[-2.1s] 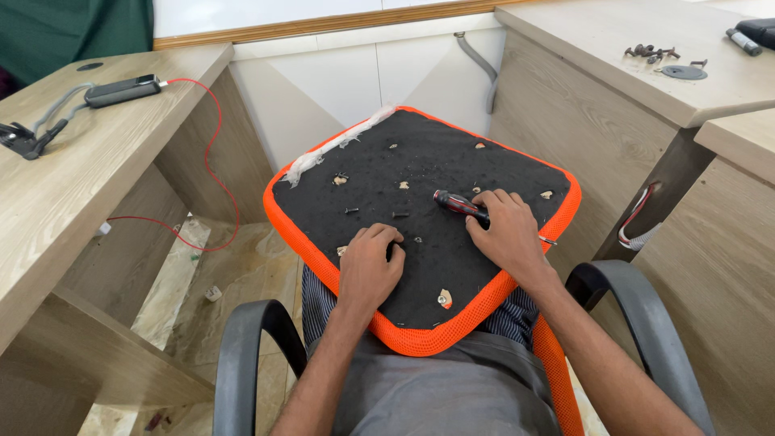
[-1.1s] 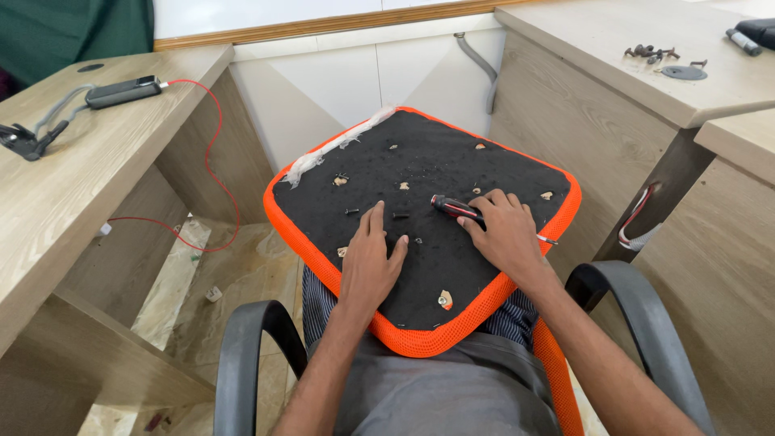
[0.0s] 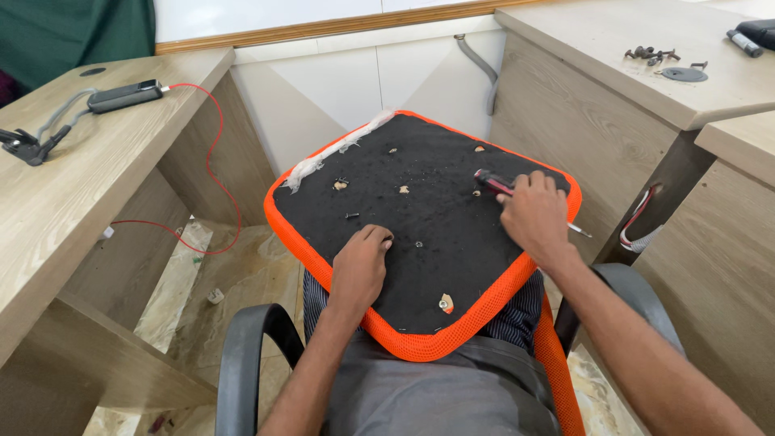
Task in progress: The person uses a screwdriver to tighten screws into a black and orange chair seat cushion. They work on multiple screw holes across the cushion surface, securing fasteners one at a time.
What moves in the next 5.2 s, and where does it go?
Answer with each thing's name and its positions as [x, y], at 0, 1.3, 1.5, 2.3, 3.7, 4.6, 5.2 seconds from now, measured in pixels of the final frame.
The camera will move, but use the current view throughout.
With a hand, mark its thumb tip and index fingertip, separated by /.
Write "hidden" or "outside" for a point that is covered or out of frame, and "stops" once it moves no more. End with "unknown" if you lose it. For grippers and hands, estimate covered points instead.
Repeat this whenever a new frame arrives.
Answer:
black and orange seat cushion: [421, 223] [410, 239] [411, 233] [412, 218] [391, 219] [389, 225] [388, 226]
red and black screwdriver: [509, 191] [536, 190] [541, 188] [524, 176] [500, 237] [456, 241] [455, 244]
small dark screw: hidden [289, 267] [294, 253] [300, 252] hidden [422, 306] [425, 304]
left hand: [387, 240]/[389, 238] [298, 257]/[304, 258] [301, 247]/[309, 249] [304, 255]/[312, 259] [305, 229]/[307, 228] [419, 312]/[421, 299] [428, 315]/[440, 303]
right hand: [501, 198]/[519, 191] [534, 197]/[553, 200] [537, 195]/[557, 196] [521, 180]/[539, 182] [495, 248]/[518, 254] [448, 249]/[463, 243] [447, 252]/[460, 244]

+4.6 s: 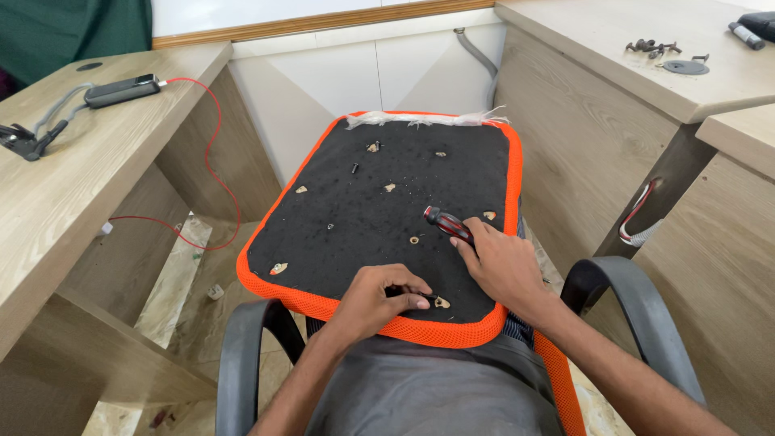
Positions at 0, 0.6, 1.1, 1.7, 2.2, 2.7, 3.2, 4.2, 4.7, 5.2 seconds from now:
red and black screwdriver: [461, 234] [460, 236] [465, 234] [475, 204] [491, 209] [493, 209] [498, 208] [481, 210] [465, 213] [471, 223]
small dark screw: [429, 298] [433, 295] [436, 293] [438, 289] [439, 286] [439, 286] [438, 287] [437, 288] hidden hidden
left hand: [426, 304]/[428, 291] [435, 306]/[447, 294] [445, 306]/[441, 289] [449, 298]/[442, 284] [445, 298]/[438, 280] [445, 299]/[438, 282] [444, 299]/[437, 282] [444, 300]/[437, 284] [443, 302]/[432, 288] [441, 303]/[431, 290]
right hand: [454, 242]/[468, 235] [453, 244]/[466, 236] [460, 241]/[469, 234] [463, 209]/[459, 204] [479, 215]/[477, 203] [482, 214]/[477, 204] [483, 212]/[482, 204] [463, 246]/[458, 213] [441, 259]/[432, 252] [442, 270]/[435, 265]

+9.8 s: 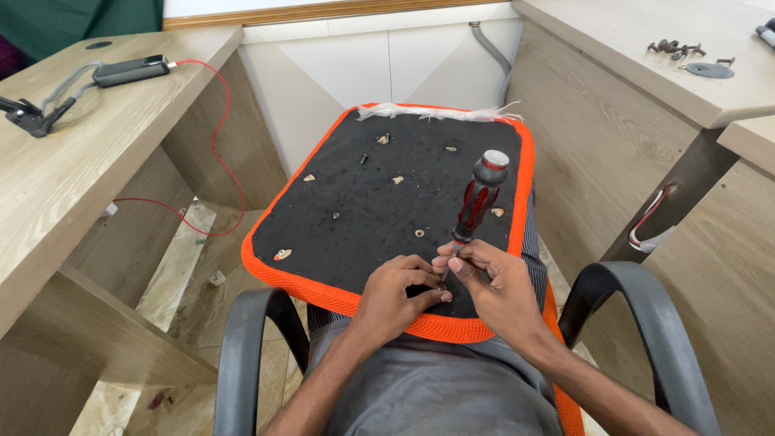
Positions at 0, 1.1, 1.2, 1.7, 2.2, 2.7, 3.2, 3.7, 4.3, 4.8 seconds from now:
red and black screwdriver: [472, 212] [478, 209] [473, 203] [468, 214] [464, 209] [448, 219] [470, 216] [470, 222] [486, 220] [484, 215]
right hand: [454, 261]/[444, 256] [447, 260]/[447, 247] [448, 260]/[444, 243] [441, 265]/[451, 264] [448, 261]/[440, 250] [438, 272]/[441, 260] [448, 266]/[439, 260] [447, 270]/[445, 264] [445, 270]/[452, 265] [454, 263]/[445, 251]

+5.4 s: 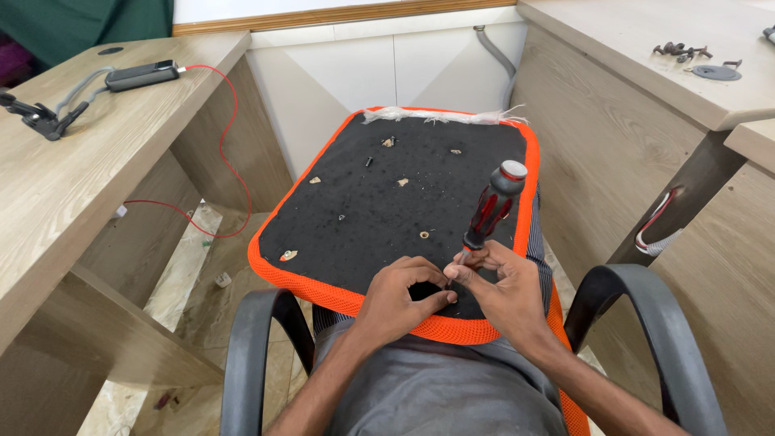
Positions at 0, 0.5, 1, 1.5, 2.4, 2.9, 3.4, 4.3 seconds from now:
red and black screwdriver: [486, 219] [478, 212] [473, 225] [482, 219] [485, 217] [470, 214] [486, 216] [479, 217]

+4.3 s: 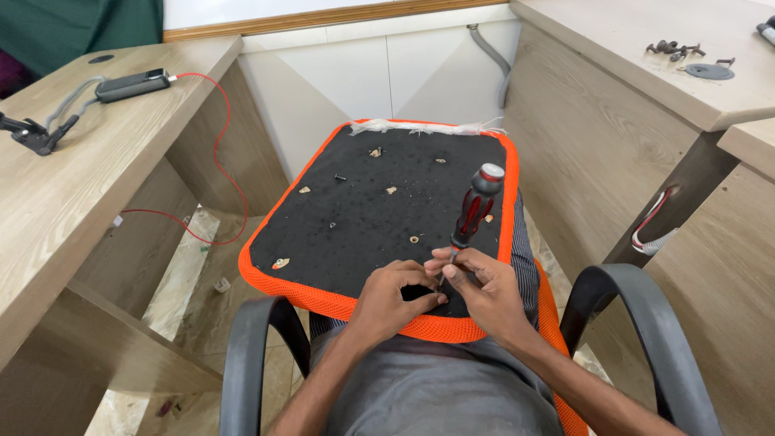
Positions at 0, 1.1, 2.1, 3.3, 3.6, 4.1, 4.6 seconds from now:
red and black screwdriver: [470, 220] [472, 216] [446, 217] [458, 224] [450, 225] [460, 216] [454, 226]

